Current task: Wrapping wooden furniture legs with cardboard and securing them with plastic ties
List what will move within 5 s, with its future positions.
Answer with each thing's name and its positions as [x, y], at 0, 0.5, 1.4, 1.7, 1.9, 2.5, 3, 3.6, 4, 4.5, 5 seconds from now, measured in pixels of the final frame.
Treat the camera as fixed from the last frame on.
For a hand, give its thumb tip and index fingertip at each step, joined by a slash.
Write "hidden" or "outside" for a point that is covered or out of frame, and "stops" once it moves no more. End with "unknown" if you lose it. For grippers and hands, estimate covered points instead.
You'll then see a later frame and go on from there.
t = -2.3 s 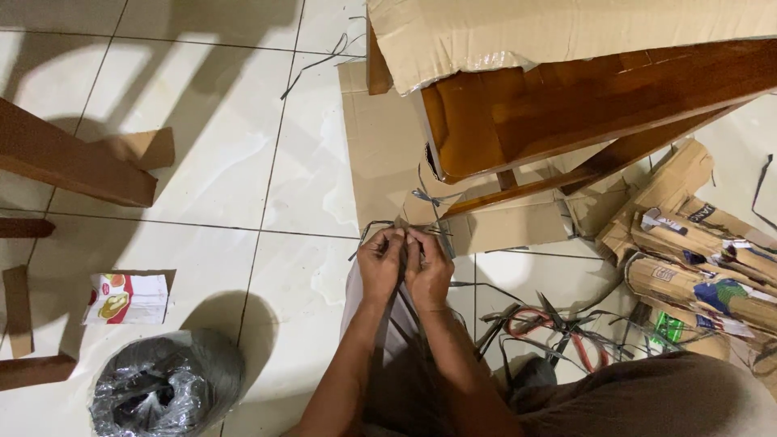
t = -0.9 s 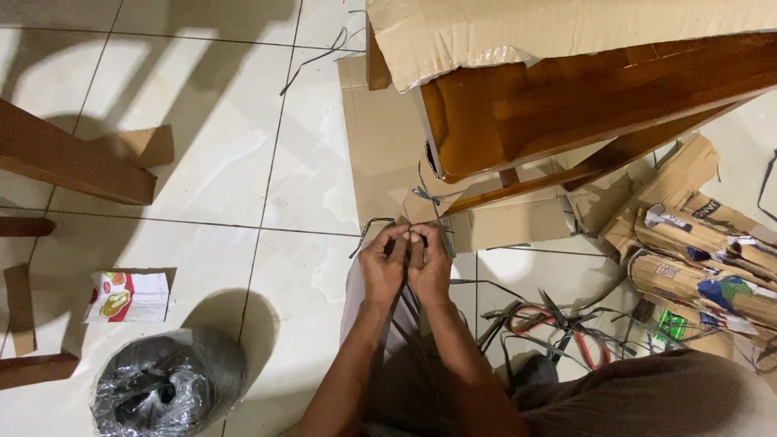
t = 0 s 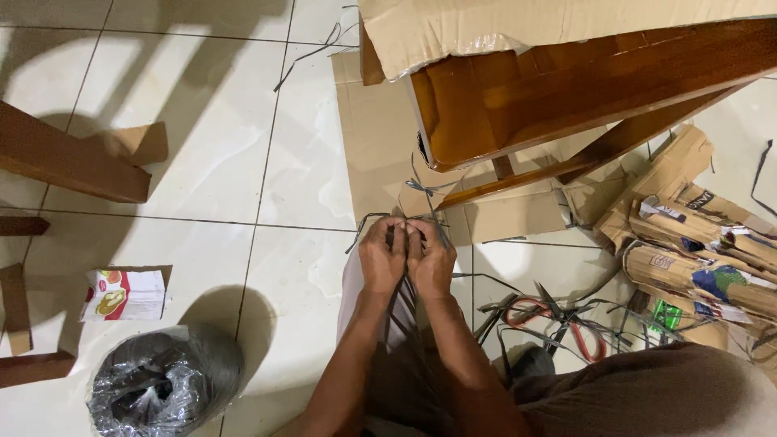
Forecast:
black plastic tie strip: [406, 222] [405, 225] [408, 237] [409, 241] [408, 247] [429, 271] [473, 292] [521, 315] [519, 313] [529, 303] [523, 309]
left hand: [401, 226]/[402, 224] [393, 214]/[395, 213] [398, 210]/[400, 214] [402, 214]/[403, 216] [411, 223]/[404, 215] [419, 238]/[404, 221] [468, 295]/[464, 286] [503, 305]/[503, 305] [501, 294]/[499, 293] [504, 299]/[504, 295] [509, 309]/[507, 305]
right hand: [409, 227]/[407, 224] [418, 231]/[415, 226] [412, 246]/[416, 260] [412, 257]/[411, 271] [409, 261]/[407, 272] [442, 272]/[437, 284] [475, 297]/[473, 302] [535, 329]/[536, 328] [514, 334]/[529, 330] [540, 316]/[547, 310] [594, 339]/[606, 343]

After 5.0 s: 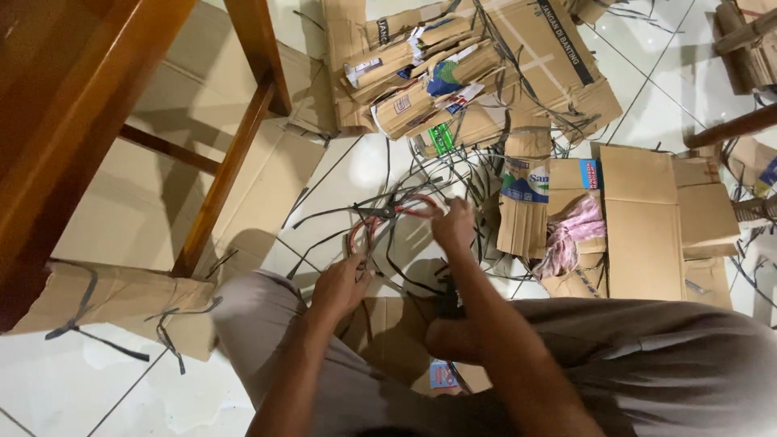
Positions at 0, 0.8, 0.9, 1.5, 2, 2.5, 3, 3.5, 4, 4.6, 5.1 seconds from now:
black plastic tie strip: [379, 249] [365, 246] [366, 248] [365, 256] [369, 249] [379, 233] [380, 235] [384, 235] [378, 241] [357, 258] [329, 279]
left hand: [366, 272]/[363, 266] [364, 258]/[360, 248] [365, 256]/[363, 243] [362, 245]/[360, 248] [344, 229]/[346, 235] [376, 232]/[371, 221] [383, 236]/[377, 227] [390, 236]/[389, 224] [372, 225]/[376, 229] [328, 214]/[331, 218] [292, 216]/[297, 219]
right hand: [437, 211]/[445, 204] [425, 224]/[431, 223] [405, 237]/[422, 231] [365, 267]/[367, 271] [389, 269]/[391, 274] [471, 246]/[471, 241] [497, 225]/[499, 215] [455, 222]/[453, 220] [379, 264]/[384, 256] [371, 285]/[374, 283] [356, 303]/[359, 301]

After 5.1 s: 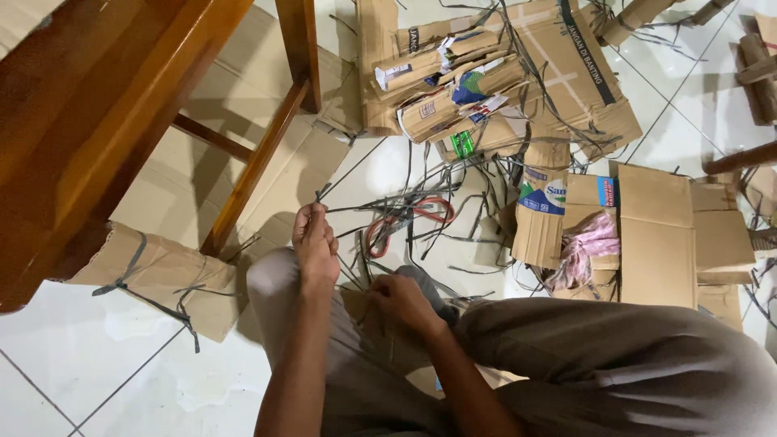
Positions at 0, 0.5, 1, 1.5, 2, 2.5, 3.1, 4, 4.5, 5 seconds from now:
black plastic tie strip: [347, 269] [343, 272] [338, 266] [324, 259] [288, 247] [265, 260] [240, 279] [251, 283] [251, 291] [253, 288]
left hand: [317, 206]/[322, 210] [308, 209]/[314, 213] [312, 211]/[318, 214] [280, 268]/[269, 258] [213, 296]/[172, 288] [229, 294]/[181, 273] [181, 289]/[176, 268] [230, 298]/[234, 297] [241, 291]/[245, 287] [249, 288]/[250, 288]
right hand: [371, 295]/[373, 294] [366, 298]/[368, 295] [349, 276]/[346, 266] [352, 257]/[351, 270] [314, 257]/[310, 253] [252, 249]/[248, 243] [260, 235]/[246, 232] [269, 271]/[269, 276] [261, 294]/[258, 304] [265, 303]/[262, 308]

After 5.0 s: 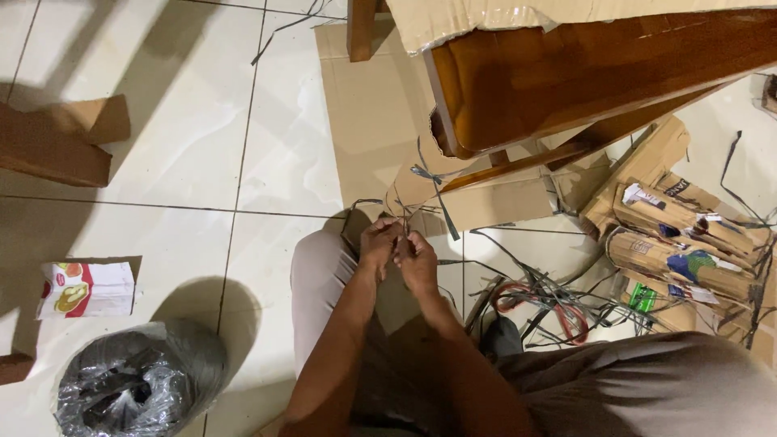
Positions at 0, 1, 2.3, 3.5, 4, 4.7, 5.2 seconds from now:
black plastic tie strip: [404, 226] [408, 227] [425, 245] [518, 299] [523, 309] [525, 320] [522, 332]
creased cardboard piece with blue San logo: [707, 378] [707, 378] [707, 378] [707, 378] [707, 378] [669, 380] [687, 395]
left hand: [403, 223]/[401, 224] [403, 231]/[401, 230] [402, 228]/[398, 228] [510, 308]/[512, 303] [524, 311]/[521, 309] [519, 325]/[517, 324] [525, 333]/[523, 333]
right hand: [402, 242]/[398, 243] [415, 228]/[413, 225] [470, 260]/[465, 259] [528, 295]/[529, 299] [677, 294]/[671, 299] [586, 373]/[591, 377] [639, 424]/[677, 422]

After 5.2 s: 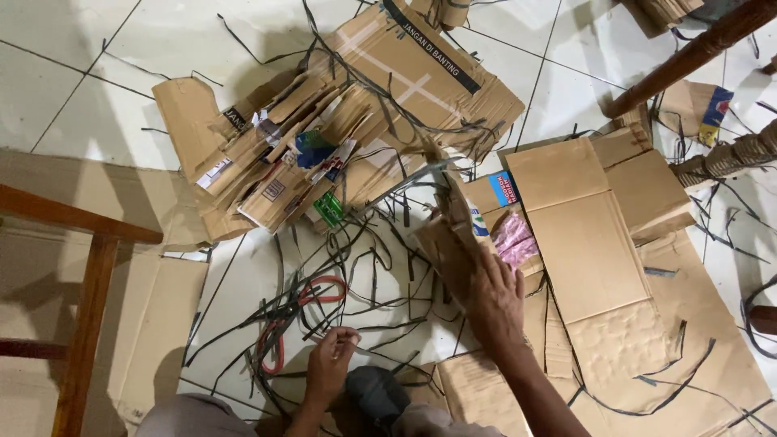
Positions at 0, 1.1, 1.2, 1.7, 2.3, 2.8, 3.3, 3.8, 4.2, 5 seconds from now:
black plastic tie strip: [353, 341] [349, 330] [350, 329] [357, 344] [338, 368] hidden hidden hidden hidden hidden
creased cardboard piece with blue San logo: [461, 226] [476, 238] stops
curled cardboard piece with blue-green print: [303, 164] [303, 164] [303, 164] [303, 164] [303, 164] [303, 164] [303, 164] [333, 192] [305, 149] [293, 123]
left hand: [354, 340]/[357, 337] [348, 338]/[353, 337] [347, 334]/[353, 335] [360, 339]/[364, 339] [300, 329]/[318, 331] [186, 358]/[205, 359] [275, 336]/[305, 338] [316, 338]/[338, 329] [308, 326]/[331, 322] [293, 320]/[320, 313]
right hand: [468, 284]/[477, 251] [393, 155]/[393, 154] [383, 181]/[381, 160] [359, 384]/[349, 372] [384, 415]/[388, 409] [453, 326]/[454, 317] [372, 278]/[375, 265] [378, 201]/[356, 180] [363, 159]/[326, 142] [347, 206]/[317, 186]

